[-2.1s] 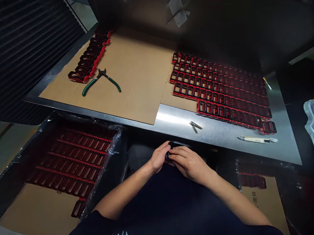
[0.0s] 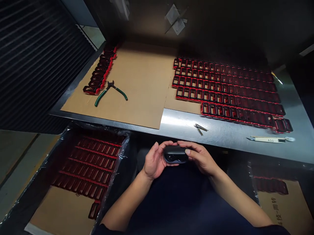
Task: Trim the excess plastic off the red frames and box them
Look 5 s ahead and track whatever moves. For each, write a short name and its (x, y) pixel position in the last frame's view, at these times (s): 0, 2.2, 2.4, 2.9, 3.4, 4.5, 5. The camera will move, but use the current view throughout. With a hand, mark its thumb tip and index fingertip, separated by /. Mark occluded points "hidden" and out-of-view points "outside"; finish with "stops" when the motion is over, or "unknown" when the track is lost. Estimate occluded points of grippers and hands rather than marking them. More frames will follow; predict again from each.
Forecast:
red and black plastic frame: (287, 125) (283, 125) (273, 124) (288, 123) (190, 154) (186, 162) (183, 161)
red and black plastic frame: (279, 125) (275, 124) (267, 123) (282, 125) (184, 157) (172, 172) (172, 171)
right hand: (184, 150)/(180, 146) (284, 133)/(280, 127) (275, 132)/(274, 126) (282, 133)/(283, 131) (195, 167)/(190, 162) (188, 158)/(178, 150) (193, 154)/(190, 151)

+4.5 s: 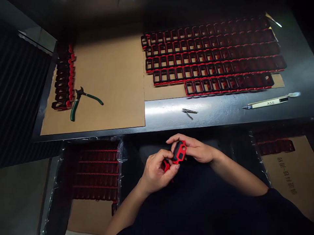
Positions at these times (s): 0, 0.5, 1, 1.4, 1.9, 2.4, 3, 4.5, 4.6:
red and black plastic frame: (179, 152) (177, 152) (176, 151) (179, 149) (181, 145) (178, 148) (177, 153) (180, 153) (179, 154)
red and black plastic frame: (166, 166) (166, 166) (166, 162) (167, 162) (166, 162) (169, 162) stops
left hand: (176, 162)/(174, 160) (173, 161)/(173, 162) (173, 159)/(174, 159) (173, 158)/(175, 159) (172, 154)/(172, 138) (184, 159)/(175, 138) (179, 162)/(175, 138) (178, 161)/(171, 135) (178, 160)/(170, 136)
right hand: (177, 149)/(167, 143) (184, 143)/(181, 140) (182, 146)/(180, 150) (181, 148)/(181, 150) (183, 151)/(181, 151) (184, 154)/(181, 156) (183, 152)/(177, 152) (185, 147)/(179, 149) (183, 152)/(180, 151)

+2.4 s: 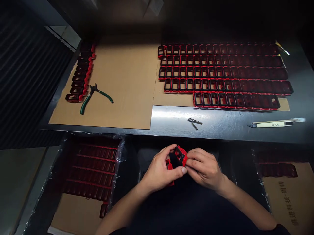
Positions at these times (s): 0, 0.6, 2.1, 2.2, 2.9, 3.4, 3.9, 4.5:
red and black plastic frame: (180, 157) (179, 161) (181, 162) (181, 162) (183, 164) stops
left hand: (185, 169)/(177, 146) (180, 170)/(179, 146) (178, 170)/(176, 142) (178, 169)/(175, 143) (179, 173)/(173, 142) (180, 174)/(176, 142) (184, 178)/(180, 142) (180, 174)/(183, 150)
right hand: (186, 163)/(183, 165) (185, 162)/(179, 161) (188, 156)/(181, 158) (186, 161)/(182, 159) (192, 165)/(184, 162) (189, 163)/(181, 159) (187, 159)/(181, 160) (185, 166)/(183, 161)

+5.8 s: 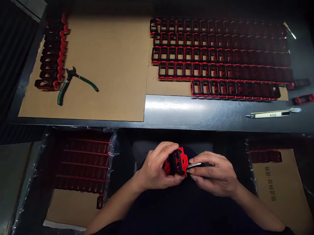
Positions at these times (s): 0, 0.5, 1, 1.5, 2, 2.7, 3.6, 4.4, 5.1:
red and black plastic frame: (180, 161) (179, 162) (178, 163) (172, 163) (167, 162) (168, 163) (173, 168) (174, 171) (171, 167)
red and black plastic frame: (167, 168) (166, 167) (164, 168) (164, 167) (160, 165) (161, 166) hidden hidden (162, 170)
metal nail clipper: (194, 166) (193, 166) (191, 169) (190, 157) (195, 118) stops
left hand: (182, 172)/(181, 146) (182, 172)/(181, 146) (180, 173)/(179, 148) (179, 180)/(173, 147) (174, 181)/(166, 147) (175, 179)/(164, 147) (177, 174)/(173, 154) (177, 176)/(176, 157) (180, 180)/(170, 151)
right hand: (192, 172)/(190, 174) (191, 175)/(187, 174) (190, 178)/(185, 176) (194, 166)/(191, 166) (195, 122)/(198, 115) (174, 164)/(169, 160) (176, 165)/(172, 171) (178, 166)/(181, 176) (180, 163)/(172, 164)

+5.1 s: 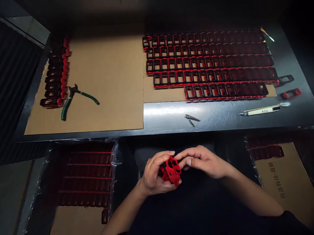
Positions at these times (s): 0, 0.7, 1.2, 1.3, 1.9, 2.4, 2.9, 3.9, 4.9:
red and black plastic frame: (173, 170) (171, 160) (131, 170) (79, 194) outside (98, 216) stops
red and black plastic frame: (164, 174) (163, 168) (129, 192) (87, 215) (135, 179) (175, 150) (181, 162) (174, 160) (177, 155)
left hand: (182, 182)/(170, 154) (177, 176)/(165, 147) (127, 178)/(125, 159) (91, 188)/(87, 181) (77, 219)/(75, 219) (172, 160)/(170, 149) (181, 172)/(182, 144) (173, 169)/(167, 144) (173, 167)/(171, 144)
right hand: (181, 165)/(173, 167) (173, 175)/(171, 161) (157, 169)/(153, 165) (157, 163)/(156, 160) (158, 154)/(160, 152) (169, 148)/(167, 145) (174, 156)/(169, 148) (177, 167)/(173, 164) (177, 163)/(174, 161)

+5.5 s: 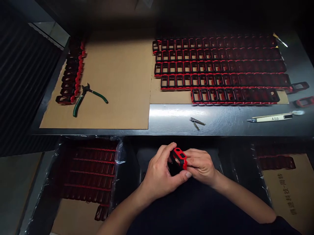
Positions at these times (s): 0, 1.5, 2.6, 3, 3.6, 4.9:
red and black plastic frame: (179, 159) (181, 161) (182, 162) (174, 159) (173, 160) (175, 168)
metal nail clipper: (197, 122) (197, 122) (197, 122) (197, 122) (197, 122) (190, 177)
left hand: (188, 171)/(177, 144) (177, 168)/(175, 144) (180, 168)/(175, 144) (181, 171)/(173, 144) (182, 177)/(169, 144) (165, 172)/(187, 167)
right hand: (181, 164)/(176, 167) (182, 165)/(181, 159) (183, 165)/(182, 159) (193, 132)/(198, 121) (195, 125)/(199, 120) (192, 184)/(186, 174)

